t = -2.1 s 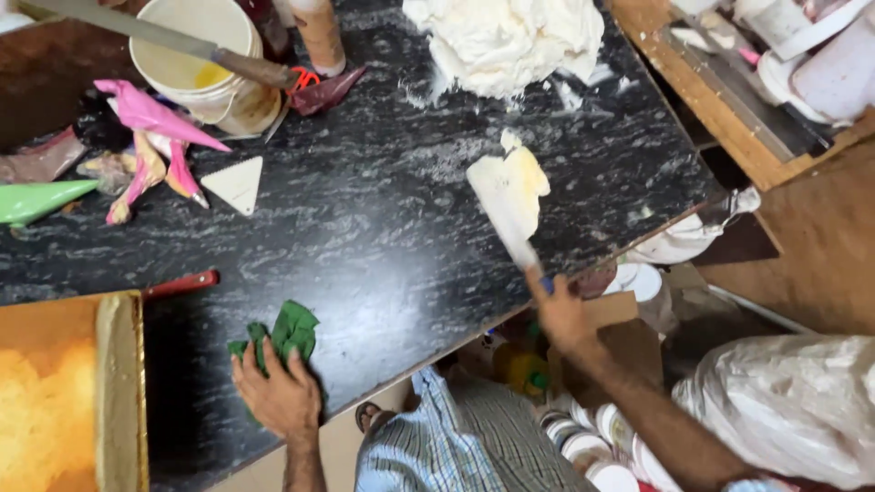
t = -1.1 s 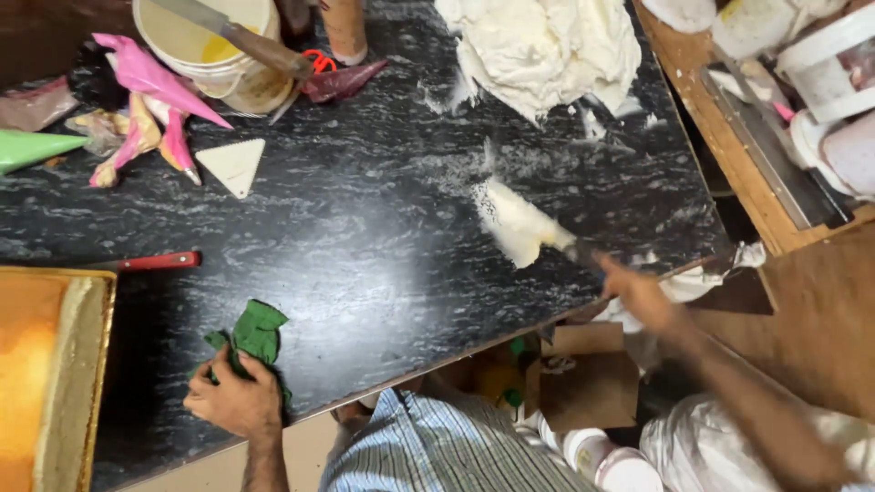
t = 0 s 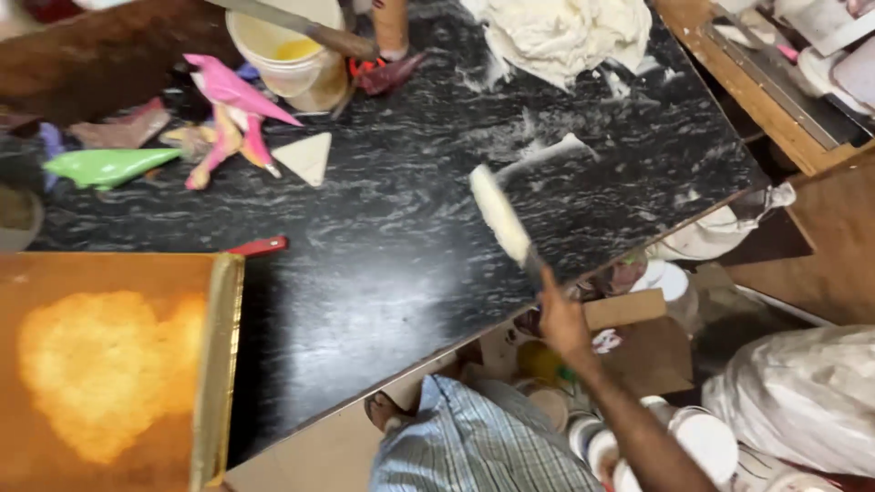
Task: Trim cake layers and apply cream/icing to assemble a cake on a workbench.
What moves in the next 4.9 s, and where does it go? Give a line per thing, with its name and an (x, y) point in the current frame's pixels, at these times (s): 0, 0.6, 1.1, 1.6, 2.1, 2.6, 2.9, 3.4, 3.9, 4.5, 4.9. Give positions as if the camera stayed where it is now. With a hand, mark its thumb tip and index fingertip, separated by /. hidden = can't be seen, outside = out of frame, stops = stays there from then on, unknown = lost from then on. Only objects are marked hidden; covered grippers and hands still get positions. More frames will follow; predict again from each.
blue-handled icing spatula: (524, 250) (545, 259) (490, 299) (608, 124) (602, 272) (335, 283) (284, 354) (308, 299) (294, 312) (314, 278) (298, 301)
square cake on gold board: hidden (50, 421) (120, 383) (158, 362) (184, 354) (83, 468) outside outside outside outside outside
right hand: (550, 293)/(552, 264) (545, 323)/(550, 288) (522, 338)/(517, 332) (634, 159)/(630, 139) (625, 306)/(621, 279) (394, 337)/(371, 296) (309, 370)/(265, 353) (367, 334)/(317, 323) (351, 347)/(289, 324) (366, 319)/(336, 291) (350, 338)/(292, 319)

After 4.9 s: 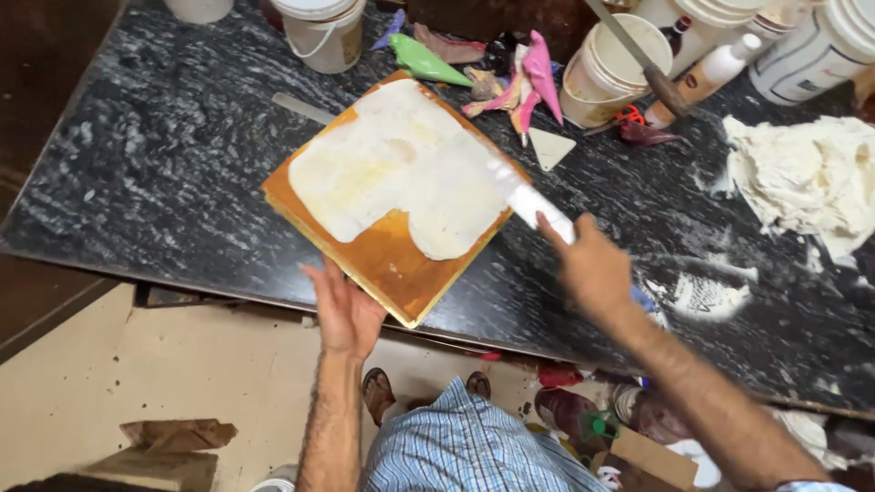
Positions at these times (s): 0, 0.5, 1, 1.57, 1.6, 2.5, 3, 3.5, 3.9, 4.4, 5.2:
blue-handled icing spatula: (550, 219) (547, 228) (511, 284) (549, 256) (560, 242) (464, 284) (499, 311) (469, 273) (536, 224) (532, 209) (479, 320)
left hand: (302, 269)/(341, 231) (334, 328)/(366, 282) (307, 275)/(338, 238) (336, 316)/(365, 279) (332, 317)/(373, 281) (328, 294)/(343, 259) (282, 294)/(325, 250) (322, 281)/(343, 248) (286, 315)/(333, 265) (301, 282)/(332, 239) (292, 298)/(329, 253)
right hand: (564, 272)/(531, 229) (571, 286)/(537, 246) (542, 322)/(528, 295) (558, 297)/(536, 268) (568, 288)/(551, 258) (502, 309)/(479, 279) (520, 351)/(518, 316) (510, 300)/(489, 268) (545, 277)/(542, 245) (549, 256)/(541, 223) (509, 361)/(502, 329)

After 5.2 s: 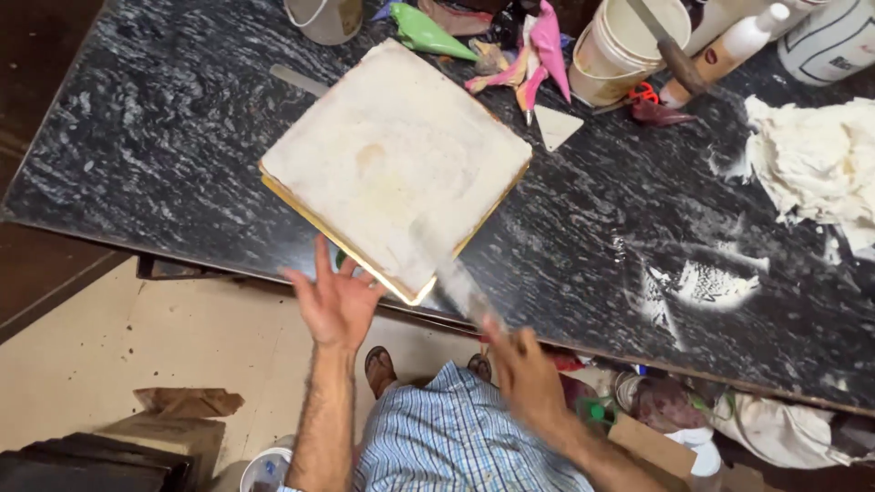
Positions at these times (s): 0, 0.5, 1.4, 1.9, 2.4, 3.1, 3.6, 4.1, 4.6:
blue-handled icing spatula: (472, 303) (465, 226) (444, 270) (432, 276) (407, 299) (489, 206) (495, 246) (569, 246) (567, 209)
left hand: (279, 277)/(321, 233) (305, 268)/(326, 232) (337, 290)/(387, 252) (325, 291)/(388, 260) (318, 289)/(389, 253) (346, 282)/(410, 253) (280, 293)/(347, 248) (295, 292)/(361, 258) (307, 301)/(366, 260)
right hand: (500, 346)/(494, 313) (494, 267)/(475, 229) (486, 298)/(471, 261) (470, 307)/(457, 271) (451, 341)/(435, 304) (535, 247)/(502, 217) (532, 251)/(464, 255) (607, 235)/(533, 252) (607, 202)/(532, 219)

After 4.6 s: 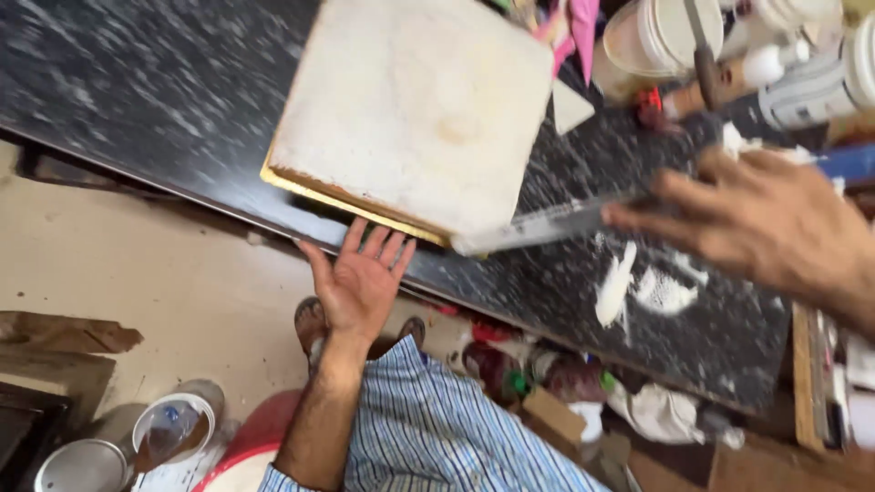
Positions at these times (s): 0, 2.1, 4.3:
blue-handled icing spatula: (636, 205) (543, 319) (688, 349)
square cake on gold board: (410, 109) (275, 62) (275, 62)
left hand: (294, 246)/(363, 208) (375, 204)/(334, 195) (475, 266)/(452, 246)
right hand: (681, 207)/(594, 207) (551, 354)/(560, 332) (667, 377)/(679, 361)

